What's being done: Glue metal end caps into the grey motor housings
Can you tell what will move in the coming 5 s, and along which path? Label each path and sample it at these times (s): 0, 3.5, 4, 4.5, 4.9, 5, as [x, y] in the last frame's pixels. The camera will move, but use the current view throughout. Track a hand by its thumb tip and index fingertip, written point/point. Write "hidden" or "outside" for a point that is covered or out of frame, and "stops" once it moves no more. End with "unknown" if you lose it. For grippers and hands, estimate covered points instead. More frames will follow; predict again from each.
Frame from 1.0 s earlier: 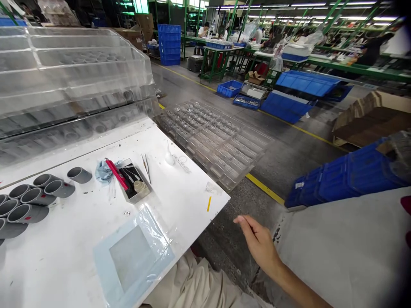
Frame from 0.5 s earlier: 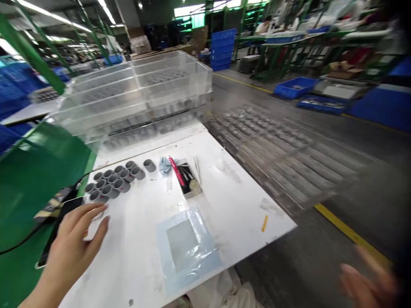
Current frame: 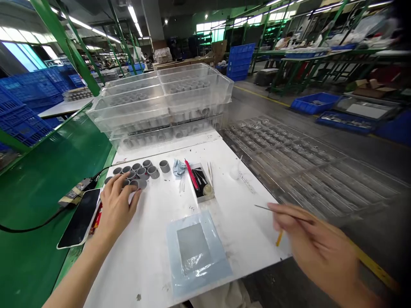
grey motor housing with red mark: hidden hidden outside [17, 257] outside [87, 244]
grey motor housing with fitted cap: hidden hidden outside [48, 277] [54, 272] [54, 272]
white glue bottle: [236, 171] hidden hidden hidden [166, 203] [166, 202]
thin metal applicator rod: [283, 213] hidden hidden hidden [202, 184] [202, 184]

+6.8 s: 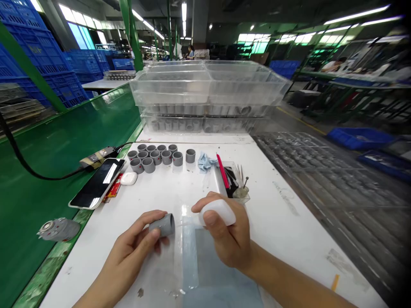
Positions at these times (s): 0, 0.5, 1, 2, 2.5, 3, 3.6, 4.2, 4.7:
grey motor housing with red mark: [162, 226] [161, 227] [162, 231] stops
white glue bottle: [218, 213] [220, 207] [210, 216] [204, 215] [206, 212] [206, 211] [207, 210] [217, 209] [206, 210]
left hand: [162, 227]/[164, 213] [160, 226]/[162, 215] [168, 239]/[165, 218] [171, 239]/[166, 219] [169, 237]/[166, 220] [168, 237]/[167, 220] [167, 236]/[168, 223] [156, 229]/[163, 220] [165, 243]/[158, 231]
right hand: [204, 211]/[194, 213] [210, 202]/[197, 209] [195, 217]/[188, 218] [192, 214]/[190, 230] [196, 209]/[190, 224] [196, 207]/[193, 224] [197, 206]/[192, 221] [212, 205]/[197, 218] [196, 207]/[190, 220]

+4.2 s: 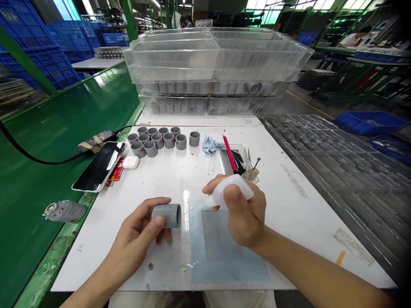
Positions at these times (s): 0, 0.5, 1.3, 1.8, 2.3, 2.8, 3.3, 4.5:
white glue bottle: [232, 190] [218, 191] [217, 192] [222, 184] [219, 185] stops
left hand: [163, 211]/[169, 203] [172, 225]/[165, 213] [173, 225]/[166, 214] [174, 223]/[172, 205] [174, 225]/[174, 206] [175, 225]/[173, 204] [173, 227]/[172, 207] [174, 225]/[168, 231]
right hand: [227, 186]/[208, 200] [208, 189]/[200, 202] [206, 188]/[203, 207] [215, 179]/[201, 192] [209, 180]/[198, 192] [211, 182]/[198, 192] [206, 181]/[196, 195] [207, 180]/[195, 189]

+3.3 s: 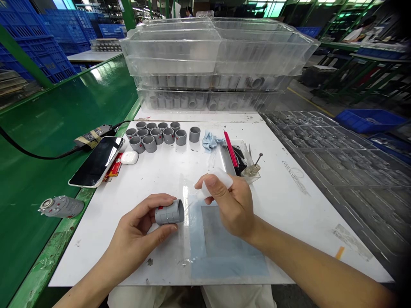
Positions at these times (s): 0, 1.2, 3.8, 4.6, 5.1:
grey motor housing with red mark: [170, 213] [170, 212] hidden hidden [177, 222]
white glue bottle: [217, 181] [218, 179] [277, 159] stops
metal end cap: hidden hidden [372, 156] [298, 208] [292, 207]
left hand: [173, 222]/[172, 203] [174, 221]/[168, 227] unknown
right hand: [208, 176]/[196, 191] [208, 175]/[196, 184] [371, 158]/[373, 160] [316, 207]/[312, 210] [304, 210]/[294, 203]

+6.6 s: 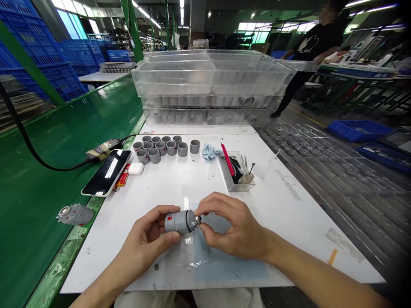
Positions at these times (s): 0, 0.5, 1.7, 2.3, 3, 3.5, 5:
grey motor housing with red mark: [177, 222] [178, 223] [193, 223] [199, 227] [200, 224] [200, 225] [207, 239]
thin metal applicator rod: [251, 169] [251, 169] [251, 169] [251, 169] [267, 166] [212, 211] [260, 168]
left hand: [182, 229]/[181, 211] [181, 230]/[181, 212] [191, 231]/[196, 198] [200, 233]/[195, 204] [198, 235]/[195, 203] [196, 235]/[193, 202] [196, 245]/[209, 218]
right hand: [206, 226]/[196, 215] [205, 227]/[196, 218] [213, 238]/[199, 231] [262, 179]/[260, 171] [281, 162]/[280, 161] [218, 213]/[213, 212] [269, 165]/[267, 165]

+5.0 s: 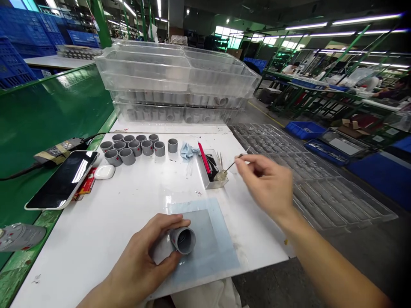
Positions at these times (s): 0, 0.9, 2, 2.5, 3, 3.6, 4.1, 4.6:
grey motor housing with red mark: [182, 240] [183, 239] [183, 239] [169, 240] [154, 241] outside outside outside
thin metal applicator rod: [232, 164] [194, 227] [234, 168] hidden hidden hidden hidden hidden
right hand: [239, 162]/[238, 162] [200, 228]/[196, 229] [237, 167]/[234, 168] [189, 191]/[187, 192] [189, 203]/[185, 204] [183, 216]/[179, 217] [184, 215]/[179, 214] [271, 148]/[266, 172]

